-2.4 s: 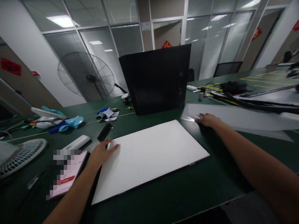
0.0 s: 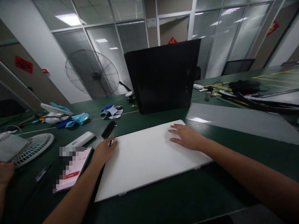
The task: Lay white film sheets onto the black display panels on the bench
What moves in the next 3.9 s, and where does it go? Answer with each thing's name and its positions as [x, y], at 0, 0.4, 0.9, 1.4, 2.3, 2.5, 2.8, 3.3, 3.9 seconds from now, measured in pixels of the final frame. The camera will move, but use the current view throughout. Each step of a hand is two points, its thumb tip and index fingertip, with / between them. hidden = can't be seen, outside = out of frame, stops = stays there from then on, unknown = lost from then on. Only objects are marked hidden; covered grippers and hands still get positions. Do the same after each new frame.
translucent film sheet: [243, 121] [246, 122] [242, 121] [204, 128] [156, 159] [155, 157] [153, 155] stops
right hand: [171, 139]/[168, 132] [191, 120]/[192, 114] [196, 119]/[198, 113] [173, 132]/[171, 125] [164, 155]/[160, 145] [162, 160]/[158, 146] [162, 162]/[157, 145] [163, 167]/[156, 146] [166, 184]/[154, 173]

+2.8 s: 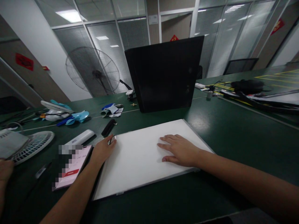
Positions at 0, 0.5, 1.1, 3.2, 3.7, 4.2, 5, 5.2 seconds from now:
black display panel: hidden hidden hidden [153, 150] [193, 153] [241, 157] [243, 119] [215, 160]
opaque white sheet: [152, 154] [152, 154] [152, 154] [153, 142] hidden hidden hidden [264, 132]
translucent film sheet: [153, 156] [151, 155] [152, 153] [152, 142] hidden hidden hidden [249, 121]
left hand: [115, 139]/[112, 136] [114, 141]/[114, 136] [119, 141]/[118, 134] [117, 145]/[115, 137] [122, 142]/[124, 137] unknown
right hand: [162, 162]/[157, 145] [162, 167]/[156, 146] [166, 185]/[153, 173] [168, 161]/[162, 156] unknown

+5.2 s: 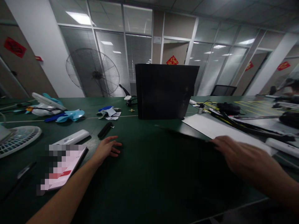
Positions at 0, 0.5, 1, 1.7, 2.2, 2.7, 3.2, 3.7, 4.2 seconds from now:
black display panel: [206, 165] [149, 172] [152, 162] [152, 162] [152, 162] [152, 162] [152, 162] [152, 162] hidden
translucent film sheet: hidden hidden hidden hidden hidden [228, 138] [233, 141] [224, 145] [163, 160]
translucent film sheet: [224, 131] [224, 131] [224, 134] [231, 143] [165, 156] [155, 161] [151, 162] [151, 162] hidden
left hand: [118, 141]/[118, 137] [123, 144]/[125, 140] [127, 149]/[128, 140] [124, 144]/[120, 137] [122, 142]/[121, 138] [123, 150]/[124, 139] [127, 149]/[126, 142] [127, 145]/[125, 140] [128, 148]/[124, 138]
right hand: [227, 150]/[215, 143] [168, 194]/[162, 175] [199, 129]/[203, 129] [202, 133]/[201, 129] [161, 178]/[152, 171] [179, 139]/[175, 133] [195, 131]/[200, 130] [189, 133]/[191, 136] [167, 198]/[155, 181]

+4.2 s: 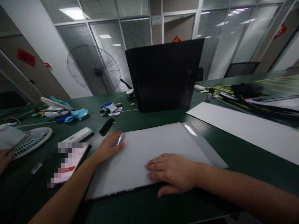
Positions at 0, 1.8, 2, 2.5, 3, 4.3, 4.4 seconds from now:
opaque white sheet: [245, 128] [245, 128] [245, 128] [245, 128] [253, 134] [150, 154] [151, 154]
translucent film sheet: hidden [225, 146] [176, 155] [165, 157] [198, 154] stops
translucent film sheet: [159, 157] [144, 161] hidden hidden hidden hidden hidden
left hand: [124, 144]/[122, 134] [117, 140]/[121, 136] [118, 137]/[120, 135] [123, 145]/[124, 135] [124, 145]/[124, 140] [122, 141]/[121, 137] [123, 142]/[121, 137]
right hand: [159, 200]/[149, 179] [181, 135]/[182, 137] [160, 173]/[156, 169] [180, 130]/[174, 123] [198, 120]/[202, 120] [160, 200]/[144, 176] [161, 194]/[146, 171]

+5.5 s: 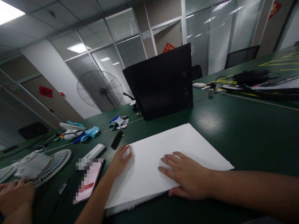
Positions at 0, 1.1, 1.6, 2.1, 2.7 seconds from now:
right hand: [169, 201]/[159, 168] [176, 201]/[159, 163] [207, 174]/[179, 142] [188, 133]/[185, 124] [185, 131]/[184, 123]

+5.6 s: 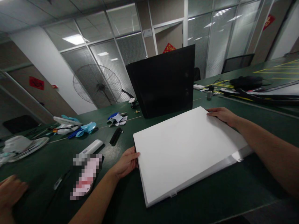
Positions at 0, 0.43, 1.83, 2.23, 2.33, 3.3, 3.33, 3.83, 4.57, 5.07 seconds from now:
black display panel: hidden hidden [244, 127] [242, 119] [241, 117] [161, 158] stops
opaque white sheet: [182, 149] [186, 150] hidden hidden hidden [251, 115] [254, 115] [257, 117] [158, 155] [156, 155]
left hand: [142, 155]/[144, 148] [142, 153]/[143, 151] [130, 145]/[127, 139] [131, 146]/[128, 140] [130, 146]/[128, 140] [133, 149]/[133, 141] [133, 149]/[133, 141] [133, 148]/[130, 141] [132, 147]/[130, 141] [131, 150]/[131, 143]
right hand: [208, 114]/[206, 112] [193, 167]/[177, 143] [242, 103]/[239, 97] unknown

